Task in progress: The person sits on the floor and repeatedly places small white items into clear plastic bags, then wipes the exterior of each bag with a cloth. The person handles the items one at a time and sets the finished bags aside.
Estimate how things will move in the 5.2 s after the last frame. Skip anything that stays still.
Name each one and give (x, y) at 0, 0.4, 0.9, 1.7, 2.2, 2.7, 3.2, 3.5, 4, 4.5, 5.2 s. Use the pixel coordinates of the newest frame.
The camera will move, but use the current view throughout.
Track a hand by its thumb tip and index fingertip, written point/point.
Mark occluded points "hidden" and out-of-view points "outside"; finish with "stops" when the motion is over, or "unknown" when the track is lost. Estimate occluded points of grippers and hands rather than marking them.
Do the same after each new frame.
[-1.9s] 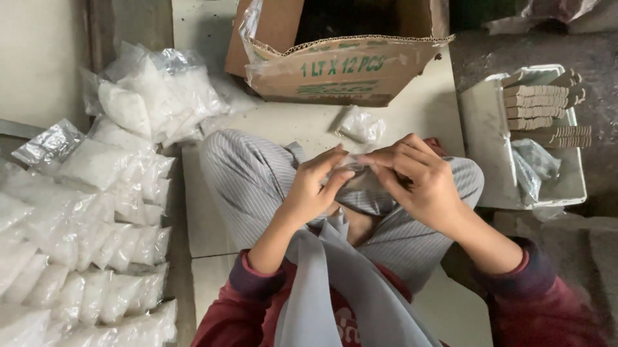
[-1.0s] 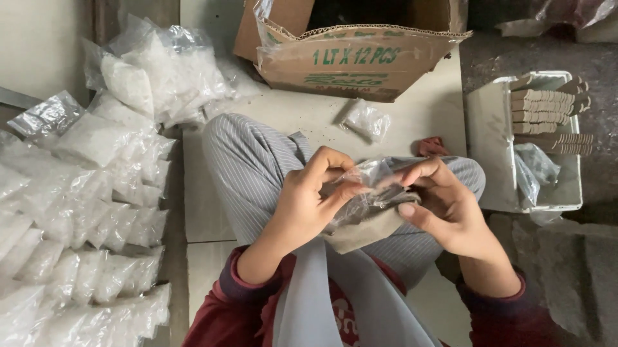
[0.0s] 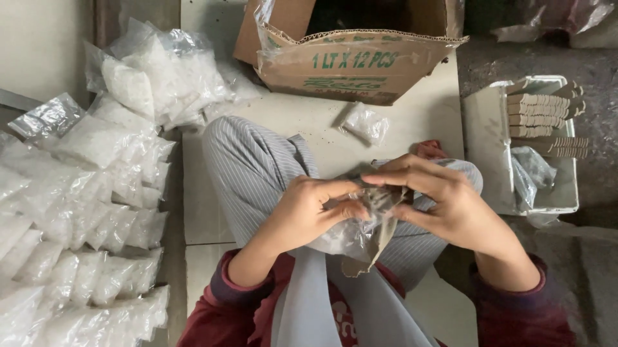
clear bag of white crystals: (340, 227) (336, 238) (335, 239) (341, 221) (333, 208) (334, 207) (337, 212) (340, 210) (335, 223) (329, 210) (322, 215)
olive-beige cloth: (380, 227) (382, 228) (382, 225) (382, 204) (375, 224) (383, 213) (374, 216) (367, 214) (376, 217) (373, 223) (371, 219)
left hand: (366, 214)/(370, 197) (368, 225)/(364, 227) (377, 227)/(342, 227) (360, 183)/(357, 193) (348, 171)/(343, 184) (345, 168)/(334, 187) (357, 178)/(347, 190) (357, 172)/(346, 182) (364, 185)/(359, 192) (352, 168)/(349, 177) (345, 175)/(338, 192)
right hand: (386, 211)/(368, 177) (376, 216)/(378, 205) (373, 212)/(374, 199) (377, 227)/(373, 194) (384, 203)/(384, 181) (386, 218)/(384, 175) (373, 216)/(363, 209) (357, 236)/(357, 208) (368, 223)/(369, 234) (355, 228)/(354, 230) (378, 218)/(372, 201)

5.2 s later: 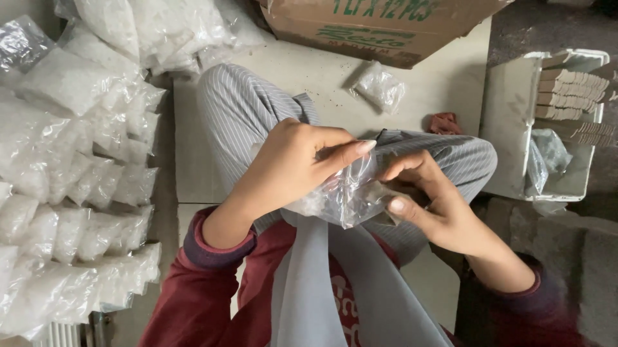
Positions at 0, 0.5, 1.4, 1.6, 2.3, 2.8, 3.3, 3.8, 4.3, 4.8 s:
clear bag of white crystals: (333, 193) (336, 190) (341, 168) (336, 169) (336, 182) (344, 118) (344, 127) (351, 111) (326, 100) (330, 90)
olive-beige cloth: (386, 200) (386, 199) (384, 189) (380, 189) (389, 185) (427, 146) (371, 120) (378, 143) (426, 150) (358, 122)
left hand: (367, 150)/(354, 168) (367, 152)/(363, 155) (365, 121)/(357, 140) (358, 124)/(348, 140) (358, 139)/(355, 142) (313, 98)/(336, 91) (315, 118)/(337, 109) (288, 86)/(318, 75) (297, 104)/(358, 78) (293, 86)/(356, 75)
right hand: (395, 200)/(388, 179) (391, 195)/(370, 185) (356, 188)/(351, 184) (357, 188)/(346, 188) (402, 196)/(364, 189) (431, 155)/(483, 135) (404, 109)/(376, 88) (434, 119)/(398, 126) (505, 144)/(472, 119) (334, 166)/(332, 132)

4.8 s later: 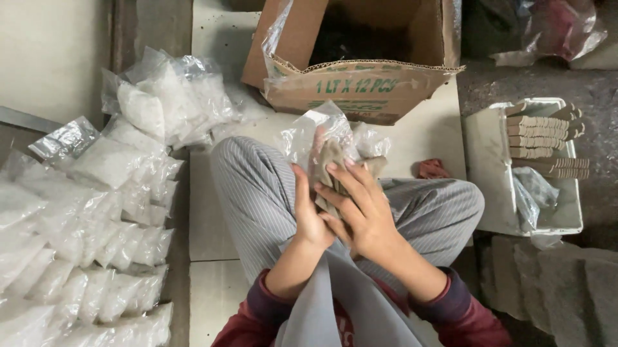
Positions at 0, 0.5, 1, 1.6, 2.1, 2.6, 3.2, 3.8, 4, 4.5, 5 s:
clear bag of white crystals: (317, 149) (323, 176) (316, 181) (321, 183) (357, 153) (323, 153) (315, 173) (298, 167) (299, 171) (299, 184) (302, 180)
olive-beige cloth: (340, 173) (347, 138) (369, 157) (361, 146) (403, 169) (347, 166) (360, 177) (359, 181) (365, 181) (374, 189) (370, 189)
left hand: (286, 150)/(337, 136) (319, 172)/(345, 164) (275, 168)/(295, 135) (285, 168)/(308, 143) (309, 163)/(310, 146) (304, 160)/(330, 129) (275, 172)/(294, 132) (262, 188)/(273, 139) (256, 190)/(265, 140) (253, 211)/(258, 159) (255, 197)/(264, 149)
right hand: (324, 211)/(319, 184) (348, 150)/(342, 128) (362, 189)/(364, 159) (376, 156)/(362, 137) (413, 182)/(404, 159) (346, 219)/(329, 184) (370, 181)/(352, 155) (356, 187)/(357, 159) (363, 172)/(355, 162) (390, 186)/(374, 168) (370, 173)/(356, 159)

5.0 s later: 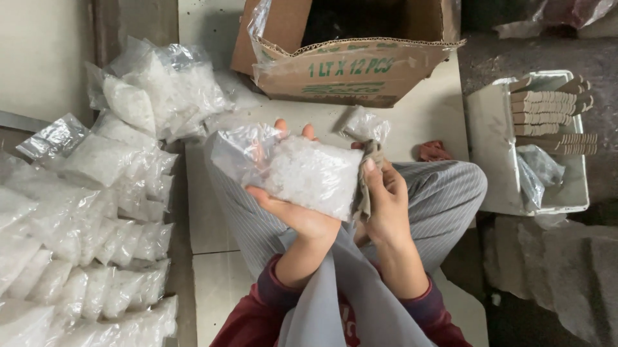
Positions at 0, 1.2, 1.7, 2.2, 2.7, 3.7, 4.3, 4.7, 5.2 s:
clear bag of white crystals: (297, 172) (279, 153) (300, 135) (310, 131) (313, 151) (36, 232) (3, 221) stops
olive-beige cloth: (368, 178) (347, 192) (335, 175) (333, 167) (357, 165) outside (295, 168) (393, 156) (389, 165)
left hand: (249, 190)/(257, 140) (227, 178)/(231, 127) (271, 163)/(295, 105) (279, 143)/(310, 121) (265, 148)/(292, 122) outside (58, 260)/(52, 246) (56, 201)/(13, 198) (360, 126)/(356, 113)
right hand: (368, 162)/(354, 147) (341, 191)/(337, 183) (328, 211)/(331, 162) (324, 199)/(321, 165) (365, 173)/(352, 175) outside (301, 143)/(290, 142) (404, 136)/(391, 130) (393, 142)/(408, 138)

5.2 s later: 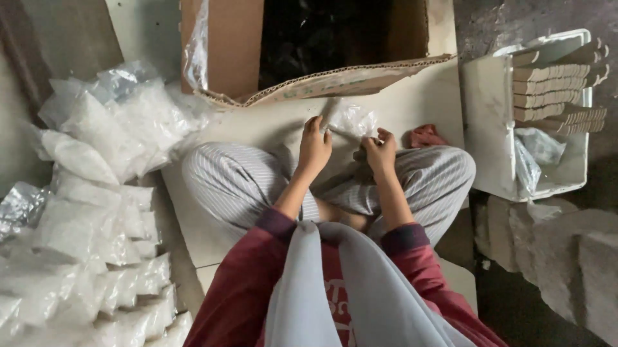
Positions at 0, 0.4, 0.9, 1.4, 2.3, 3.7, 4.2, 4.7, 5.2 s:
olive-beige cloth: (365, 162) (351, 159) (346, 225) (318, 226) (273, 227) (367, 162) (318, 220) (439, 152) (316, 216)
clear bag of white crystals: (351, 120) (334, 130) (298, 179) (282, 214) (296, 185) (282, 227) (279, 249) (290, 238) (305, 273)
left hand: (327, 132)/(321, 117) (318, 136)/(310, 124) (286, 175)/(297, 147) (240, 231)/(256, 179) (239, 206)/(273, 167) (254, 240)/(262, 192) (261, 242)/(267, 192) (268, 244)/(272, 199) (296, 269)/(298, 221)
right hand: (366, 139)/(381, 130) (343, 140)/(351, 135) (338, 218)/(345, 210) (307, 244)/(283, 243) (261, 241)/(239, 230) (423, 141)/(406, 76) (299, 248)/(294, 171) (472, 149)/(476, 110) (283, 232)/(297, 196)

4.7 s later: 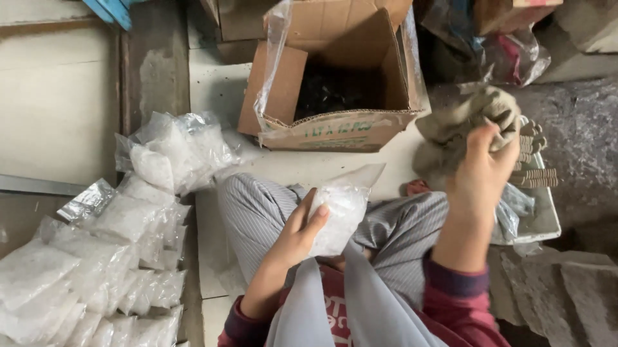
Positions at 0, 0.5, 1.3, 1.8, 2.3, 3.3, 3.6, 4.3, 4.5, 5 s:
olive-beige cloth: (464, 130) (369, 180) (327, 195) (412, 191) (399, 175) (346, 155) (349, 180) (385, 164) (381, 184) (400, 176)
clear bag of white crystals: (338, 212) (353, 231) (339, 172) (369, 155) (331, 185) (307, 198) (301, 189) (330, 185) (335, 181) (333, 191)
left hand: (324, 206)/(323, 185) (352, 216)/(348, 195) (282, 154)/(342, 154) (297, 176)/(312, 166) (305, 169)/(344, 143) (298, 179)/(301, 160) (265, 183)/(298, 152) (356, 218)/(360, 201) (334, 188)/(348, 176) (325, 207)/(313, 187)
right hand: (486, 122)/(486, 102) (343, 189)/(354, 166) (299, 248)/(307, 183) (399, 171)/(410, 152) (397, 161)/(398, 161) (345, 160)/(333, 135) (351, 182)/(343, 152) (380, 150)/(375, 148) (379, 166)/(382, 160) (459, 160)/(412, 139)

